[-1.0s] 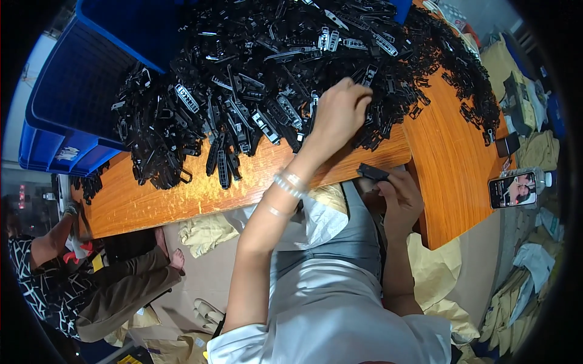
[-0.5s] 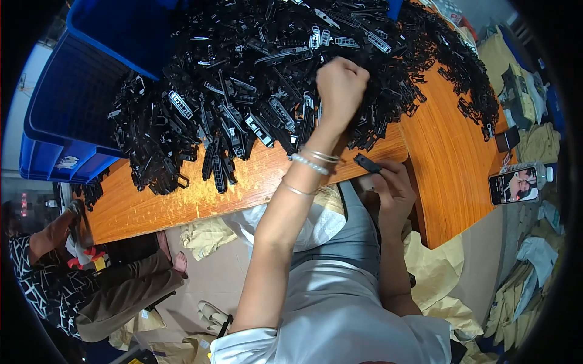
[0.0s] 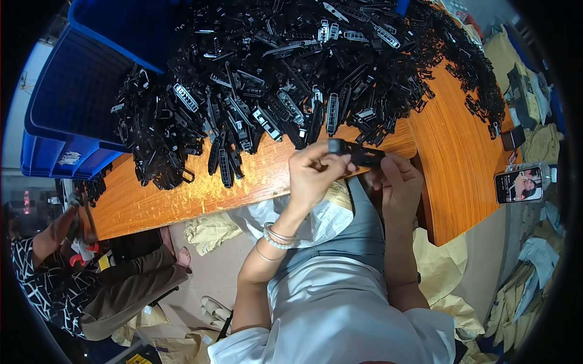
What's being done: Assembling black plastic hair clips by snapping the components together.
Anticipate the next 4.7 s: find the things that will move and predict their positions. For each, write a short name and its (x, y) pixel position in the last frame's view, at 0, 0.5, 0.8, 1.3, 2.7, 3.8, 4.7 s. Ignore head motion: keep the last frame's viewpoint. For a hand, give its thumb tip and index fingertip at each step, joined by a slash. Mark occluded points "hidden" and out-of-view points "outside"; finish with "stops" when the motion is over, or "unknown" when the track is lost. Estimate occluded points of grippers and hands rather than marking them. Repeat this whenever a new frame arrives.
black plastic clip lever: (367, 158) (361, 164) (355, 173) (363, 169) (330, 189) hidden hidden
long black hair clip base: (344, 148) (342, 164) (336, 172) (351, 163) (315, 193) hidden hidden
long black hair clip cover: (316, 122) (316, 122) (316, 122) (316, 122) (316, 186) hidden hidden
black plastic clip lever: hidden hidden hidden hidden hidden (192, 155) (314, 177)
left hand: (342, 155)/(346, 148) (344, 174)/(346, 169) (356, 177)/(355, 178) (315, 125)/(308, 124) (318, 202)/(314, 179) (195, 155)/(191, 155) (315, 186)/(313, 167)
right hand: (384, 159)/(378, 156) (371, 169)/(370, 165) (362, 178)/(364, 169) (371, 173)/(368, 165) (343, 191)/(332, 171) (377, 155)/(379, 148) (379, 153)/(379, 156)

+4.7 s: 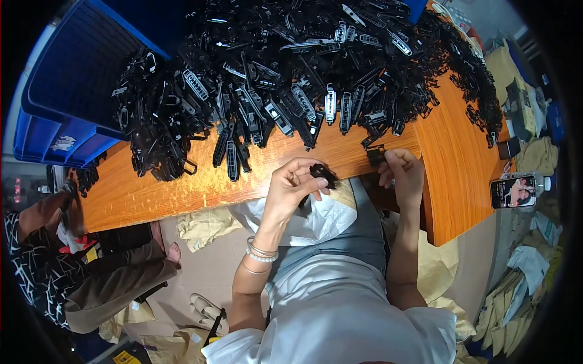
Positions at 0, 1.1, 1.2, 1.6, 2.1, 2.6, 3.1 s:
black plastic clip lever: (322, 174) (350, 173) (348, 174) (339, 178) (329, 171) (313, 164) (310, 168)
long black hair clip base: hidden hidden hidden (201, 82) (210, 105) (290, 171) (287, 170)
left hand: (323, 183)/(321, 164) (206, 89)/(202, 86) (199, 82)/(195, 79) (217, 78)/(205, 85) (209, 118)/(210, 119) (299, 177)/(299, 167) (289, 175)/(301, 178)
right hand: (385, 154)/(385, 157) (361, 180)/(358, 173) (360, 180)/(356, 174) (350, 184)/(349, 178) (339, 179)/(336, 172) (331, 156)/(321, 164) (324, 166)/(318, 168)

